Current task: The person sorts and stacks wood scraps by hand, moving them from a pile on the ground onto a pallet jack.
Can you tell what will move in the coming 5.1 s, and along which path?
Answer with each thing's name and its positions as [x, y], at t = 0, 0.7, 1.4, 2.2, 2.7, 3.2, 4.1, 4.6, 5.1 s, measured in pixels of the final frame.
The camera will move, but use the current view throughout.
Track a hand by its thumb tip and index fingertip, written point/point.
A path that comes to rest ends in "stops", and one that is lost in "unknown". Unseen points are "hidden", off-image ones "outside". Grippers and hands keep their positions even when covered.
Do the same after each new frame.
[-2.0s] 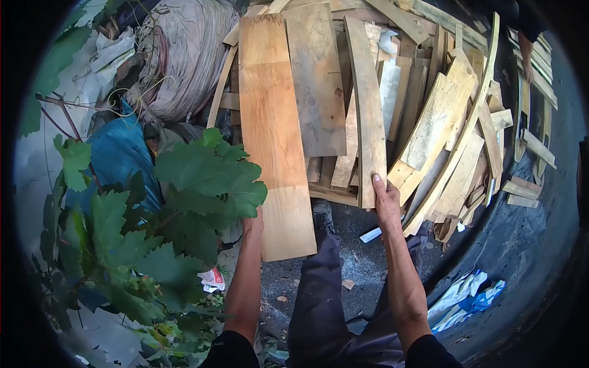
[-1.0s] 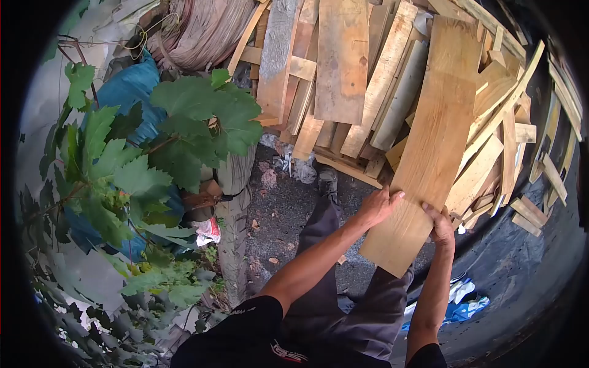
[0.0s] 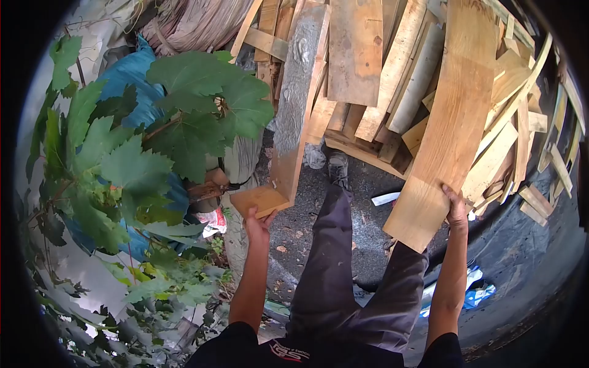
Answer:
wide orange-tan plank: [455, 124] [454, 127] [463, 125] [451, 126] [518, 215] [530, 290] [501, 316] [565, 257] [574, 175]
L-shaped gray-coated wood piece: [296, 115] [283, 214] [286, 199] stops
narrow pale plank: [321, 115] [321, 115] [346, 124] [356, 173] [496, 224] [531, 281] [510, 309] hidden hidden
left hand: [255, 206]/[256, 202] [278, 235]/[271, 237] [344, 131]/[335, 131] [342, 285]/[340, 277] [430, 321]/[432, 314] [499, 319]/[504, 305] [488, 337]/[494, 314] [555, 278]/[568, 253] [572, 230]/[575, 220]
right hand: [445, 186]/[443, 178] [442, 188]/[440, 176] [445, 189]/[442, 178] [442, 191]/[439, 181] [475, 287]/[471, 267] [509, 312]/[511, 297] [491, 320]/[491, 312] [561, 267]/[562, 256] [578, 186]/[575, 180]

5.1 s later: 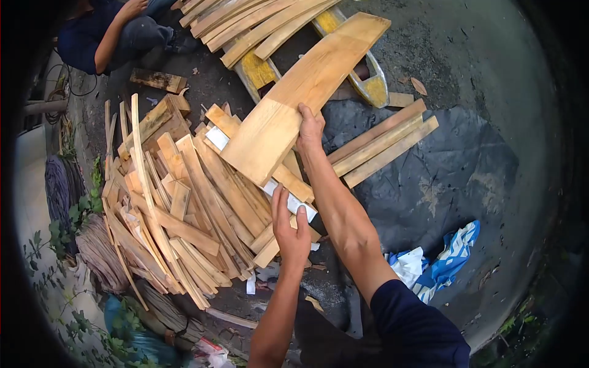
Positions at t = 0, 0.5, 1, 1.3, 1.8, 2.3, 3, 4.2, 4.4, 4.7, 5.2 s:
wide orange-tan plank: [308, 87] [299, 100] stops
bunch of three wooden slats: [385, 143] [385, 143] [377, 146] [379, 147] [388, 146] [330, 86] hidden hidden hidden hidden hidden
long thin pale strip: [147, 198] [147, 198] [147, 198] [147, 198] [147, 198] [147, 198] [147, 198] [147, 198] [147, 198] [174, 230] [185, 240]
reddish-brown plank: [175, 225] [175, 225] [175, 225] [175, 225] [175, 225] [175, 225] [175, 225] [175, 225] [168, 240] [170, 236] [187, 241]
left hand: [300, 208]/[285, 190] [386, 266]/[380, 250] [335, 181]/[324, 163] [342, 169]/[324, 160] [349, 166]/[338, 166] [273, 103]/[263, 101] [302, 316]/[291, 312] [261, 342]/[257, 336] [251, 351]/[249, 343] [226, 363]/[222, 358] [165, 306]/[167, 303]
right hand: [298, 103]/[300, 98] [316, 130]/[318, 135] [382, 157]/[380, 165] [384, 151]/[379, 157] [383, 154]/[378, 154] [340, 88]/[332, 84] [371, 226]/[373, 226] [170, 281]/[174, 268] [168, 284]/[167, 266] [169, 282]/[172, 264] [168, 278]/[170, 266]

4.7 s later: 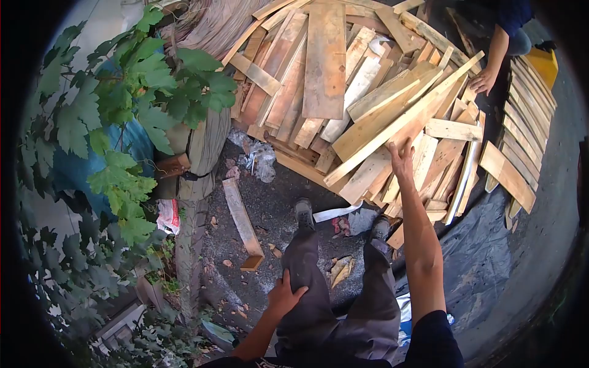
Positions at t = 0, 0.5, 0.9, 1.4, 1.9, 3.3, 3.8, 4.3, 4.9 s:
wide stained brown board: [325, 60] [325, 60] [327, 70] [330, 102] [339, 114] stops
short gray-stained slat: [255, 74] [255, 74] [255, 74] [255, 74] [258, 74] [322, 80] stops
long thin pale strip: [408, 118] [411, 136] [400, 129] [405, 130] [402, 132] [404, 145] stops
reddish-brown plank: [419, 121] [420, 143] [423, 127] [427, 121] [424, 123] hidden hidden hidden [393, 176]
pair of tan planks: hidden hidden hidden [273, 97] [273, 97] [283, 69] [278, 76] [276, 80] [327, 120]
left hand: [306, 290]/[286, 274] [267, 137]/[267, 137] [308, 92]/[307, 94] [308, 138]/[303, 131] [262, 77]/[261, 81] [274, 93]/[258, 82] [273, 90]/[258, 79] [272, 92]/[263, 85] [317, 120]/[330, 117]
right hand: [390, 144]/[409, 140] [391, 141]/[410, 139] [384, 142]/[408, 140] [385, 144]/[406, 137] [386, 146]/[407, 139] [393, 151]/[410, 146] [393, 150]/[410, 144] [393, 146]/[411, 141] [356, 177]/[382, 146]

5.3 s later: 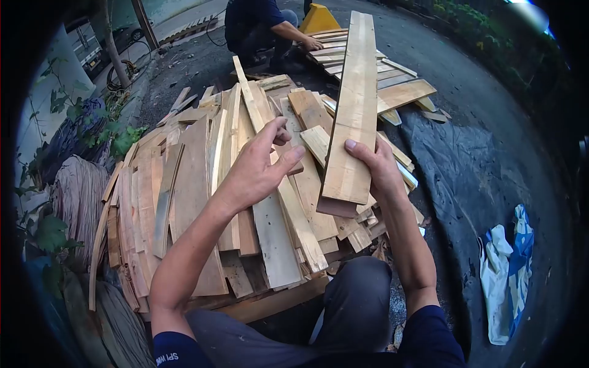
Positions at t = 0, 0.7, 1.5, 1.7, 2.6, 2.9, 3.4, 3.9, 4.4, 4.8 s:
pair of tan planks: [354, 115] [368, 106] stops
bundle of pinkish-brown planks: [145, 207] [145, 207] [152, 227] [147, 230] [144, 224] [144, 225] [142, 233] [139, 246] [265, 147] [396, 122]
left hand: [291, 150]/[282, 126] [156, 264]/[144, 261] [156, 257]/[154, 259] [146, 255]/[142, 254] [152, 265]/[138, 254] [158, 268]/[141, 258] [137, 263]/[145, 259] [131, 279]/[145, 269] [250, 197]/[254, 181] [215, 223]/[208, 202]
right hand: [348, 143]/[347, 130] [361, 103]/[360, 107] [275, 175]/[283, 165] [282, 175]/[284, 166] [291, 190]/[292, 163] [285, 186]/[293, 163] [246, 191]/[256, 168] [132, 271]/[145, 253] [281, 183]/[279, 143] [407, 134]/[399, 128]

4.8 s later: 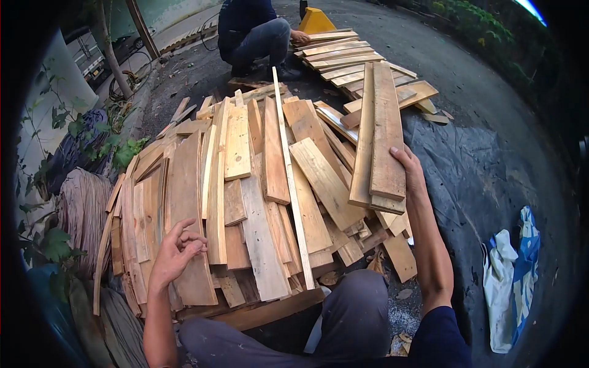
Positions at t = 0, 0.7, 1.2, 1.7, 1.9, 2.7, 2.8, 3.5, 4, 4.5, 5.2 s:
bundle of pinkish-brown planks: [380, 133] [357, 105] [357, 105] [357, 105] [357, 105] [357, 105] [357, 105] [357, 105] hidden hidden hidden
gray-smudged tan plank: [155, 284] [155, 284] [150, 260] [158, 251] [158, 245] [122, 251] [134, 230] [373, 65] [368, 97] stops
wide board with dark knot: hidden [158, 273] [158, 273] [158, 273] [158, 273] [158, 273] [158, 273] [158, 273] [156, 266] [138, 274] [110, 313]
left hand: [198, 242]/[193, 221] [174, 275]/[160, 267] [172, 277]/[161, 274] [175, 271]/[167, 273] [169, 270]/[168, 271] [122, 280]/[127, 276] [126, 268]/[135, 262] [140, 276]/[139, 276] [162, 309]/[158, 315] [123, 303]/[129, 296] unknown
right hand: [393, 147]/[387, 139] [353, 162]/[350, 159] [249, 214]/[255, 185] [247, 218]/[253, 186] [248, 218]/[254, 186] [188, 245]/[196, 204] [163, 262]/[180, 224] [372, 67]/[359, 77] [288, 177]/[292, 170] [269, 190]/[272, 182] [153, 277]/[163, 268]

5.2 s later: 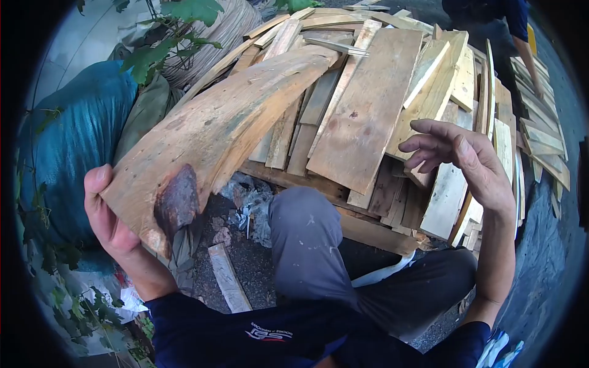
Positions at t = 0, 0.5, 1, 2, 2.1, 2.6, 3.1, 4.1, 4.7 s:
wide stained brown board: [368, 109] [368, 109] [368, 109] [368, 109] [368, 109] [367, 111] [343, 88] [331, 104] [331, 104]
wide board with dark knot: [221, 124] [261, 57] [550, 178] [553, 134] [544, 135] stops
pale orange-mottled plank: [347, 78] [347, 78] [347, 78] [347, 78] [347, 78] [347, 78] [325, 82] [272, 95] [367, 82]
left hand: [106, 173]/[132, 152] [111, 209]/[101, 142] [485, 277]/[483, 246] [274, 161]/[274, 155] [282, 162]/[280, 156] [327, 129]/[326, 132] [281, 80]/[296, 87] [204, 135]/[217, 143] [311, 132]/[322, 127]
right hand: [463, 137]/[416, 126] [509, 156]/[421, 140] [550, 232]/[550, 213] [558, 146]/[553, 144] [543, 149]/[539, 146] [490, 172]/[490, 159] [439, 159]/[454, 137] [411, 140]/[436, 111] [350, 88]/[354, 86]

